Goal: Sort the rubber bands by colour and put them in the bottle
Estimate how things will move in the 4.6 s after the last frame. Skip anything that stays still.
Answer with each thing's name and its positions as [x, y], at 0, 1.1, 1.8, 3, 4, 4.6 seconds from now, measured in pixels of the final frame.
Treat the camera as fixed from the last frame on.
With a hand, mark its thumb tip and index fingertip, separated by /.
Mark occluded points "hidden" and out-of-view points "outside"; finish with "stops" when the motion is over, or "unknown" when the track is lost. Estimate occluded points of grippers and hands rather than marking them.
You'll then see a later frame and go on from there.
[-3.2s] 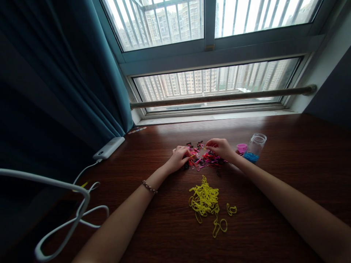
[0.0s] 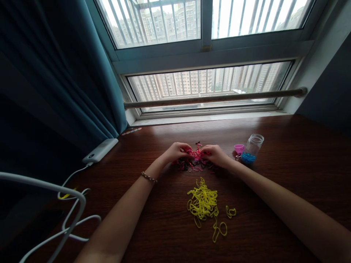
left hand: [191, 155]/[193, 151] [186, 158]/[186, 156] [183, 158]/[183, 156] [190, 161]/[190, 159] [194, 161]/[197, 155] [188, 154]/[188, 152]
right hand: [201, 156]/[198, 154] [207, 152]/[204, 152] [203, 153]/[200, 155] [208, 146]/[207, 145] [202, 159]/[197, 151] [211, 145]/[208, 143]

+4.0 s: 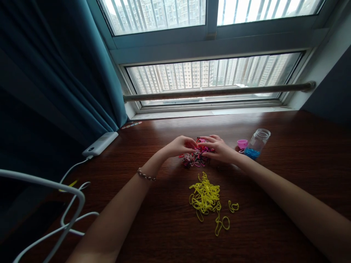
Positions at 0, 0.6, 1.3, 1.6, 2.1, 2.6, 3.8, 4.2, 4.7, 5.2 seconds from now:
bunch of pink, red and black rubber bands: [197, 153] [200, 151] [206, 150] [195, 150] [196, 150] [201, 150] [195, 152] [202, 149] stops
left hand: [196, 155]/[199, 149] [189, 148]/[190, 147] [197, 151]/[203, 142] [190, 153]/[193, 141] [182, 143]/[185, 139] [184, 142]/[187, 135] [183, 164]/[191, 141] [193, 156]/[199, 139] [190, 138]/[190, 129] [194, 141]/[195, 142]
right hand: [205, 153]/[199, 146] [213, 140]/[210, 138] [212, 136]/[209, 135] [203, 154]/[199, 144] [211, 142]/[210, 142] [215, 134]/[213, 130] [206, 148]/[201, 142] [213, 165]/[205, 138] [212, 134]/[210, 132] [216, 197]/[219, 186]

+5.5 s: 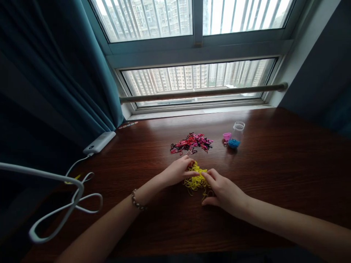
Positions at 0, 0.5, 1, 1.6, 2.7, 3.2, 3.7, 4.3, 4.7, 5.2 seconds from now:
small clear bottle with blue bands inside: [236, 135] [236, 135] [236, 135] [236, 135] [236, 135] [236, 135] [238, 135] [224, 146] [216, 165] [212, 173]
left hand: [199, 172]/[196, 166] [199, 180]/[201, 174] [197, 171]/[197, 171] [198, 170]/[197, 172] [188, 194]/[195, 167] [195, 190]/[201, 168] [198, 191]/[205, 176] [196, 178]/[199, 176] [192, 168]/[195, 165] [192, 172]/[197, 171]
right hand: [204, 199]/[201, 178] [225, 155]/[222, 155] [212, 158]/[214, 145] [211, 153]/[211, 144] [198, 173]/[196, 174] [231, 141]/[249, 124] [230, 143]/[237, 133] [222, 160]/[222, 147] [224, 172]/[210, 159] [222, 179]/[207, 166]

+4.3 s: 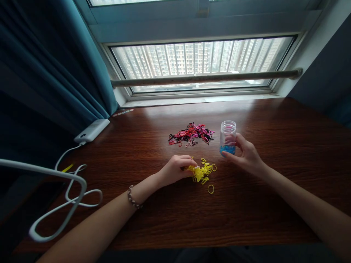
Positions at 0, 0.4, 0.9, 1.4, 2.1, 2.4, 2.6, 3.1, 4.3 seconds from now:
bunch of yellow rubber bands: [201, 172] [197, 168] [196, 174] [195, 172] [194, 171] [195, 172] stops
small clear bottle with blue bands inside: [228, 139] [217, 159] [212, 167] [212, 167] [213, 164] [212, 167] [212, 165] [214, 161] [178, 143]
left hand: [195, 172]/[198, 170] [191, 162]/[195, 158] [191, 166]/[196, 165] [187, 166]/[195, 160] [192, 160]/[193, 157] [194, 163]/[191, 161] [193, 163]/[193, 158] [189, 162]/[193, 156] [183, 150]/[178, 139]
right hand: [224, 154]/[225, 140] [226, 167]/[211, 153] [224, 173]/[208, 160] [222, 175]/[206, 162] [222, 173]/[208, 158] [222, 174]/[207, 161] [222, 174]/[207, 160] [221, 172]/[208, 154] [207, 180]/[202, 161]

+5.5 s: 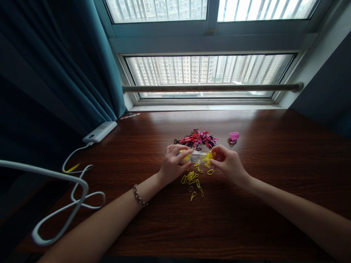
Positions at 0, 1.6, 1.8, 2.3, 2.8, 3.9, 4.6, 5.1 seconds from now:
bunch of yellow rubber bands: [200, 169] [192, 179] [191, 179] [191, 187] [201, 181] [208, 173] [208, 160] [204, 153]
small clear bottle with blue bands inside: [193, 157] [176, 146] [176, 146] [179, 147] hidden [190, 155] [194, 161] [192, 156]
left hand: [192, 163]/[193, 152] [176, 149]/[179, 144] [175, 148]/[178, 143] [177, 149]/[179, 145] unknown
right hand: [209, 160]/[210, 155] [201, 171]/[198, 154] [200, 182]/[192, 168] [193, 208]/[184, 191] [204, 182]/[201, 172] [210, 172]/[210, 173] [210, 157]/[210, 159] [210, 157]/[207, 147]

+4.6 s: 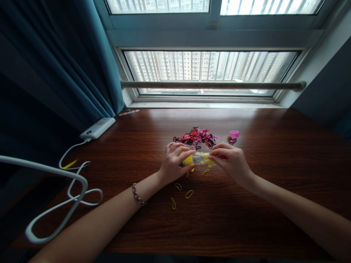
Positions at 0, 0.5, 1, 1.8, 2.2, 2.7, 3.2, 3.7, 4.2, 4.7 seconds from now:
bunch of yellow rubber bands: [207, 159] [204, 152] [200, 154] [234, 155] [246, 167] [250, 170] [214, 176] [219, 174] [220, 172] [229, 169]
small clear bottle with blue bands inside: [194, 159] [192, 154] [193, 154] [240, 149] [252, 166] [259, 168] [260, 169] [260, 168] [259, 169] [241, 176]
left hand: [195, 166]/[196, 152] [192, 160]/[191, 149] [193, 163]/[191, 150] [190, 182]/[188, 150] [211, 195]/[201, 162] [238, 185]/[239, 184] [207, 191]/[208, 169] [223, 184]/[222, 171] [218, 174]/[218, 173] [230, 173]/[228, 169]
right hand: [210, 156]/[209, 157] [210, 156]/[207, 145] [213, 154]/[212, 147] [242, 151]/[246, 136] [250, 165]/[253, 151] [255, 165]/[257, 153] [256, 165]/[256, 152] [255, 163]/[255, 151] [252, 166]/[251, 152] [239, 181]/[231, 164]

